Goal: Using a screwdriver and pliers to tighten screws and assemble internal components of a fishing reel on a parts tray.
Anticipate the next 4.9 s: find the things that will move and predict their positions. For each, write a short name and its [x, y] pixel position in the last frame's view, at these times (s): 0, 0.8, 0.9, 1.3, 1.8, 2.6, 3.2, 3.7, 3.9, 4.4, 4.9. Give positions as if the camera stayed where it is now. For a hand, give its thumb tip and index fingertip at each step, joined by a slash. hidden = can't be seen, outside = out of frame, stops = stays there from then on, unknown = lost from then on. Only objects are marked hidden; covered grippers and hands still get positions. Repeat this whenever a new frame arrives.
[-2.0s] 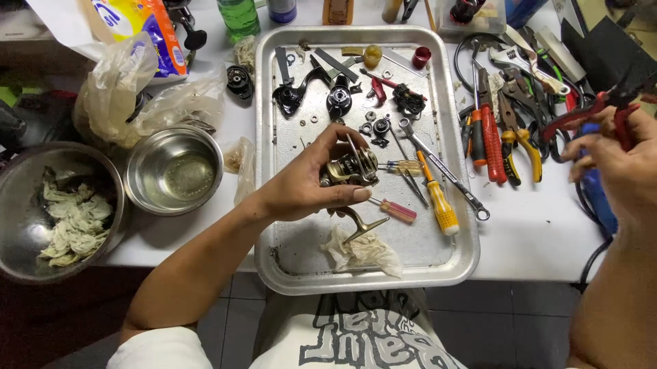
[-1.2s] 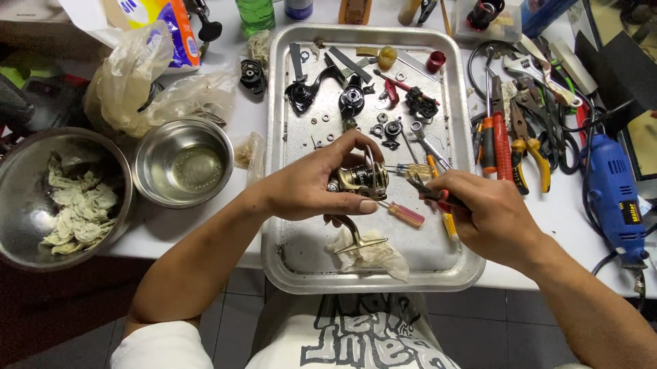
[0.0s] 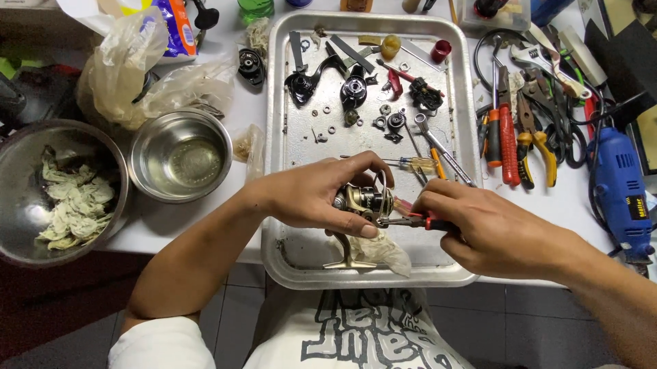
gold and black spinning fishing reel: [362, 202] [364, 195] [364, 196] [369, 204] [371, 201] [375, 214] [378, 216] [378, 217] [378, 219] [376, 215] [372, 204]
red and black handled needle-nose pliers: [423, 221] [423, 219] [423, 219] [425, 226] [426, 223] [425, 230] [422, 236] [422, 241] [421, 241] [425, 239] [428, 226]
left hand: [374, 234]/[391, 190] [381, 227]/[386, 182] [381, 229]/[388, 180] [379, 236]/[398, 190] [389, 232]/[387, 183] [384, 245]/[399, 198] [386, 248]/[404, 203] [385, 252]/[402, 206] [385, 253]/[405, 202] [385, 251]/[399, 191] [388, 237]/[389, 177]
right hand: [442, 233]/[416, 219] [442, 220]/[435, 219] [442, 220]/[431, 214] [449, 224]/[431, 221] [452, 221]/[435, 218] [444, 230]/[404, 212] [440, 241]/[399, 226] [433, 241]/[402, 230] [436, 240]/[411, 237] [441, 235]/[420, 231] [455, 226]/[440, 218]

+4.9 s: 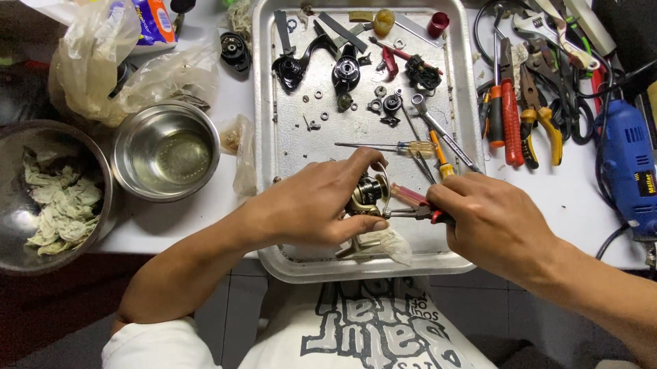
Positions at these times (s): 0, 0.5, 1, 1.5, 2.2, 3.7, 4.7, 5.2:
gold and black spinning fishing reel: [368, 195] [363, 176] [358, 166] [347, 151] [358, 155] [368, 168] [376, 194] [371, 173]
red and black handled needle-nose pliers: [427, 213] [417, 191] [399, 177] [394, 160] [416, 164] [423, 180] [435, 218] [423, 186]
left hand: [385, 229]/[384, 165] [383, 200]/[359, 145] [372, 178]/[348, 131] [367, 164]/[339, 123] [378, 180]/[360, 129] [385, 192]/[372, 142] [389, 229]/[394, 171] [392, 191]/[370, 147]
right hand: [456, 212]/[439, 204] [446, 182]/[443, 179] [416, 182]/[434, 179] [432, 164]/[429, 164] [427, 152]/[445, 154] [445, 168]/[457, 177] [444, 219]/[458, 222] [458, 178]/[463, 203]

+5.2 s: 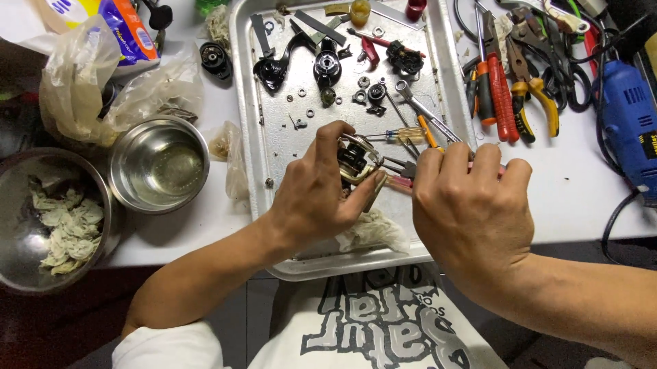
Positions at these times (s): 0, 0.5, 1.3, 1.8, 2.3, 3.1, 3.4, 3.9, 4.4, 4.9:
gold and black spinning fishing reel: [354, 162] [348, 155] [350, 177] [365, 188] [366, 192] [365, 205] [367, 211] [367, 211] [358, 178] [353, 178]
red and black handled needle-nose pliers: [408, 170] [407, 161] [465, 136] [446, 88] [436, 94] [432, 98] stops
left hand: [378, 178]/[350, 136] [373, 175]/[347, 132] [356, 207]/[365, 155] [372, 222]/[375, 169] [380, 218]/[372, 176] [377, 240]/[379, 185] [374, 248]/[381, 189] [374, 253]/[380, 190] [370, 215]/[373, 145] [365, 210]/[363, 155]
right hand: [442, 158]/[450, 183] [443, 142]/[446, 162] [447, 162]/[450, 155] [429, 100]/[442, 95] [428, 103]/[436, 89] [426, 105]/[433, 90] [424, 107]/[431, 90] [428, 109]/[430, 89] [433, 105]/[435, 86] [436, 105]/[437, 84]

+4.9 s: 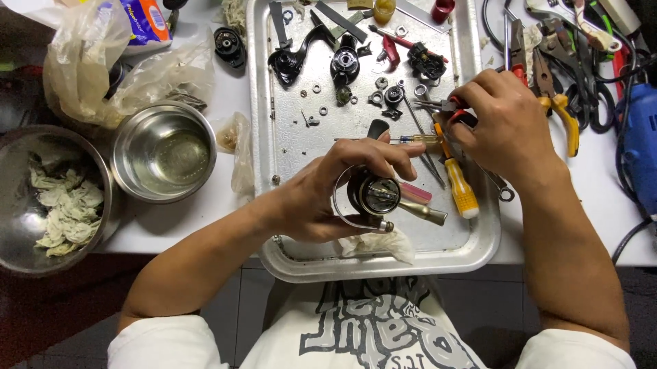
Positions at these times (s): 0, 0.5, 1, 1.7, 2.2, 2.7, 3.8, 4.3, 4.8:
gold and black spinning fishing reel: [372, 196] [371, 197] [372, 196] [376, 202] [377, 201] [375, 197] [365, 166] [362, 154] [359, 156]
left hand: [381, 231]/[386, 174] [381, 227]/[387, 180] [385, 223]/[387, 179] [388, 224]/[392, 176] [391, 227]/[391, 176] [392, 232]/[390, 169] [383, 200]/[376, 140] [382, 184]/[364, 129] [382, 193]/[356, 124]

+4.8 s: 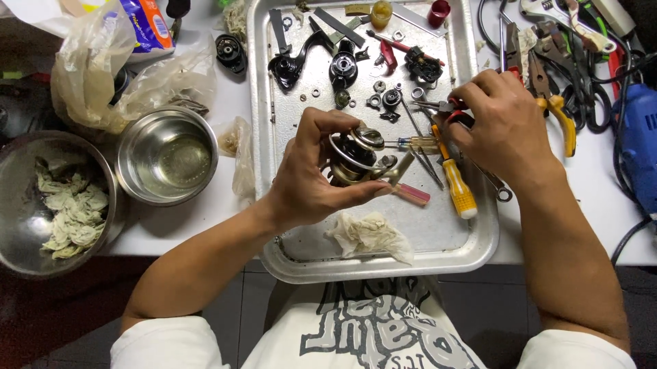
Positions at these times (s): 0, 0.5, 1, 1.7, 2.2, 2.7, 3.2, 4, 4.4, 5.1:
gold and black spinning fishing reel: [355, 157] [363, 169] [365, 170] [369, 162] [361, 142] [353, 115] [347, 95] [341, 95] [341, 98] [337, 100]
red and black handled needle-nose pliers: [451, 108] [485, 90] [514, 77] [525, 94] [535, 108] stops
left hand: [379, 193]/[352, 126] [386, 188]/[357, 151] [392, 202]/[362, 143] [390, 199]/[367, 122] [358, 155]/[358, 84] [329, 116]/[337, 63] [337, 127]/[362, 149] [329, 127]/[329, 166] [328, 132]/[330, 169] [326, 136]/[329, 173]
right hand: [449, 118]/[459, 95] [470, 95]/[494, 91] [497, 83]/[525, 69] [484, 87]/[492, 76] [433, 203]/[401, 161] [381, 156]/[382, 170] [374, 166]/[380, 151] [386, 188]/[389, 183] [395, 171]/[400, 167] [395, 189]/[398, 187]

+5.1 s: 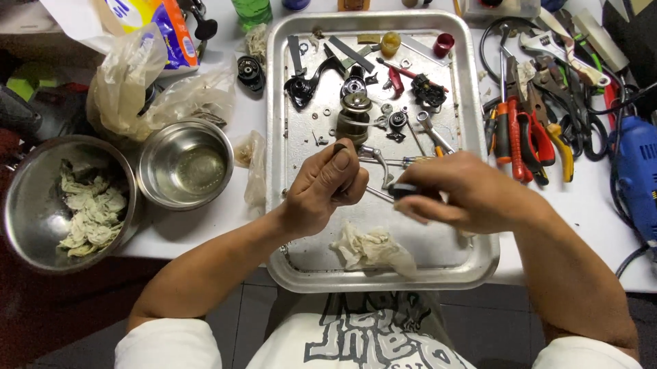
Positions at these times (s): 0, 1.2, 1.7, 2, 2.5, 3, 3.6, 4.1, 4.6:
gold and black spinning fishing reel: [353, 121] [362, 121] stops
left hand: [342, 153]/[343, 186] [348, 160]/[344, 191] stops
right hand: [402, 206]/[405, 204] [398, 216]/[409, 214] [422, 145]/[428, 142] [427, 141]/[428, 144] [404, 212]/[411, 213] [407, 185]/[419, 182] [408, 174]/[420, 173] [423, 170]/[426, 171] [392, 219]/[410, 219]

